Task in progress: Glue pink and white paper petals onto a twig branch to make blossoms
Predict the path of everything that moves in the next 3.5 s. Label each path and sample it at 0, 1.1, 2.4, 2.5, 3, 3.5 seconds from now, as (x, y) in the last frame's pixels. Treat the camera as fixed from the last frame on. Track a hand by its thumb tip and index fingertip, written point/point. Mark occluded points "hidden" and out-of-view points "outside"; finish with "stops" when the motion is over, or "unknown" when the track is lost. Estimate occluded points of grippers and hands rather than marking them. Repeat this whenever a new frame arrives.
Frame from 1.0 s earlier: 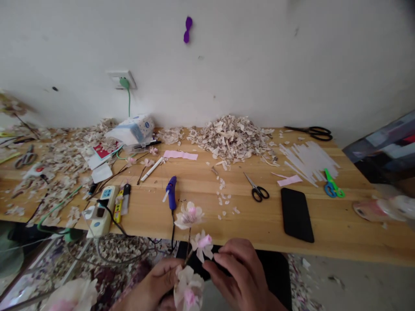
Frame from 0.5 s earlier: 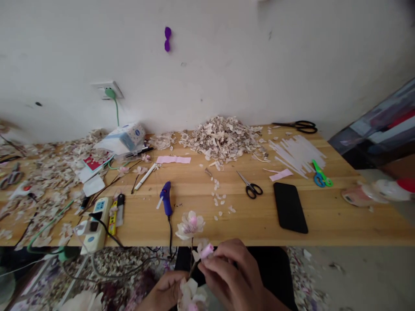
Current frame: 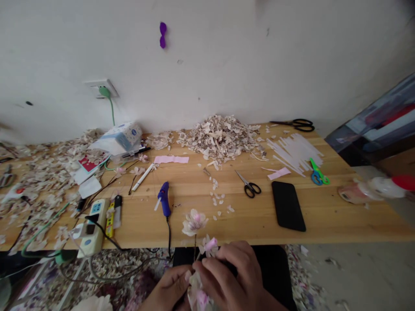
twig branch with pink and white blossoms: (195, 280) (205, 239) (220, 243) (220, 243) (212, 247) (201, 238)
left hand: (190, 273)/(191, 292) (203, 232)/(199, 244) (218, 232)/(216, 252) (218, 233)/(216, 252) (212, 240)/(205, 253) (203, 241)/(189, 257)
right hand: (205, 263)/(207, 260) (222, 265)/(220, 256) (236, 253)/(230, 249) (235, 252)/(230, 249) (251, 261)/(243, 258) (235, 259)/(227, 262)

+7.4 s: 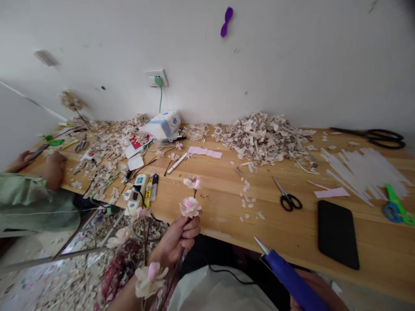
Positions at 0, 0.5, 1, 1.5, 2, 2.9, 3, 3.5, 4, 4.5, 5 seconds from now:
twig branch with pink and white blossoms: (189, 211) (203, 222) (209, 244) (215, 255) (216, 259) (214, 256) (214, 256) (213, 256) (212, 257) (165, 226) (165, 230)
blue hot glue gun: hidden hidden (287, 271) (270, 266) (266, 264) (262, 263) (262, 263) (259, 261) (256, 263) (218, 193) (202, 185)
left hand: (193, 212)/(194, 218) (204, 226)/(197, 233) (203, 241)/(205, 250) (208, 249)/(207, 260) (209, 255)/(209, 266) (208, 252)/(213, 264) (207, 252)/(212, 263) (206, 252)/(209, 265) (204, 254)/(207, 264) (158, 228)/(152, 248) (158, 235)/(153, 253)

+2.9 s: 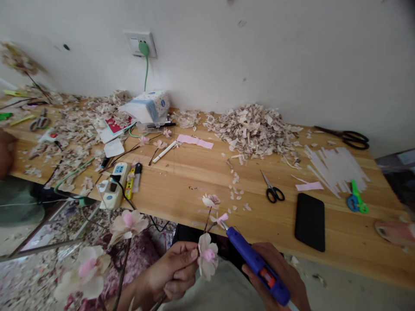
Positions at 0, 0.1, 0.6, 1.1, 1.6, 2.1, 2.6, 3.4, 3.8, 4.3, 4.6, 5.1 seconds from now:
twig branch with pink and white blossoms: (204, 255) (204, 255) (202, 255) (200, 254) (148, 224) (148, 228) (169, 231) (192, 238) (195, 240) (198, 242) (201, 245) (208, 249)
blue hot glue gun: (255, 262) (255, 262) (253, 261) (249, 261) (209, 187) (191, 177) stops
small white paper petal: hidden hidden hidden hidden hidden hidden hidden (235, 192) (238, 196) (246, 203) (241, 213) (228, 220)
left hand: (197, 251)/(201, 262) (197, 252)/(201, 262) (194, 251)/(197, 263) (192, 252)/(195, 262) (140, 227)/(132, 249) (139, 233)/(134, 253) (160, 233)/(157, 246) (187, 237)/(187, 245) (191, 239)/(191, 248) (193, 242)/(192, 251) (197, 246)/(197, 253) (204, 248)/(201, 258)
right hand: (247, 264)/(249, 252) (247, 265)/(248, 253) (245, 264)/(247, 256) (240, 263)/(244, 255) (203, 198)/(205, 187) (186, 183)/(191, 176) (233, 181)/(234, 178) (239, 190)/(236, 193) (241, 198)/(238, 194) (247, 203)/(245, 203) (244, 217)/(242, 216) (231, 220)/(228, 224)

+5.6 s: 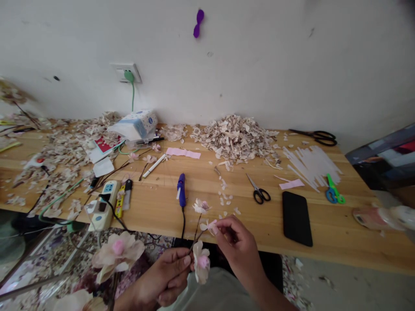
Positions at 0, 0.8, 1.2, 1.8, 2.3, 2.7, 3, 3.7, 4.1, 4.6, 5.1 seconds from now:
twig branch with pink and white blossoms: (196, 257) (198, 260) (199, 260) (199, 260) (200, 261) (200, 261) (200, 262) (200, 262) (201, 263) stops
left hand: (192, 257)/(192, 267) (193, 259)/(192, 271) (194, 260)/(193, 272) (194, 259)/(194, 271) (196, 260)/(193, 272) (197, 261)/(194, 272) (197, 260)/(195, 273) (196, 261)/(196, 273) (197, 261)/(196, 272) (197, 262)/(196, 273) (199, 264)/(197, 276)
right hand: (213, 226)/(214, 231) (226, 229)/(223, 217) (222, 231)/(217, 223) (223, 235)/(219, 238) (225, 236)/(220, 236) (223, 237)/(218, 235) (224, 237)/(218, 237) (224, 240)/(218, 238) (223, 238)/(217, 235) (226, 238)/(221, 236) (210, 242)/(207, 232)

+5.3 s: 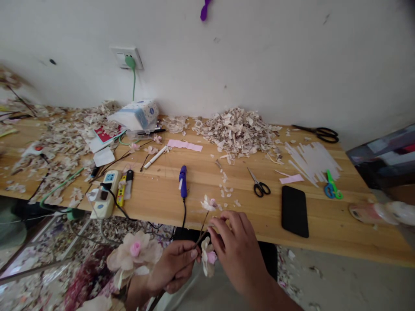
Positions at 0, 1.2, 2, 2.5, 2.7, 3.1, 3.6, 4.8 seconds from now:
twig branch with pink and white blossoms: (203, 252) (204, 254) (196, 257) (202, 259) (203, 259) (204, 258) (206, 258) (202, 257)
left hand: (201, 250)/(198, 261) (204, 250)/(199, 262) (190, 253)/(189, 265) (197, 256)/(198, 267) (199, 257)/(200, 267) (200, 255)/(201, 266) (203, 255)/(201, 267) (199, 254)/(199, 265)
right hand: (213, 228)/(210, 226) (223, 227)/(222, 229) (232, 237)/(230, 227) (232, 237)/(228, 231) (235, 235)/(230, 233) (234, 235)/(230, 231) (236, 234)/(231, 233) (232, 235)/(227, 229)

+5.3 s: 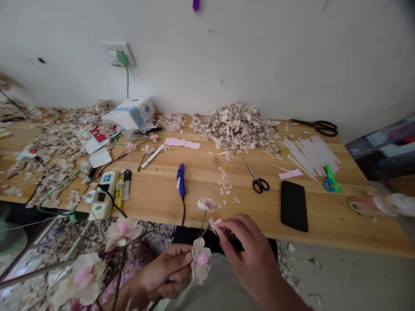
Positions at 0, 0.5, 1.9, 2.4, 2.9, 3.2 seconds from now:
twig branch with pink and white blossoms: (197, 258) hidden (160, 229) (148, 221) (139, 230) (140, 236)
right hand: (221, 231)/(215, 229) (203, 202)/(207, 193) (144, 255)/(149, 262) (143, 242)/(148, 249) (135, 252)/(141, 255) (138, 255)/(140, 262)

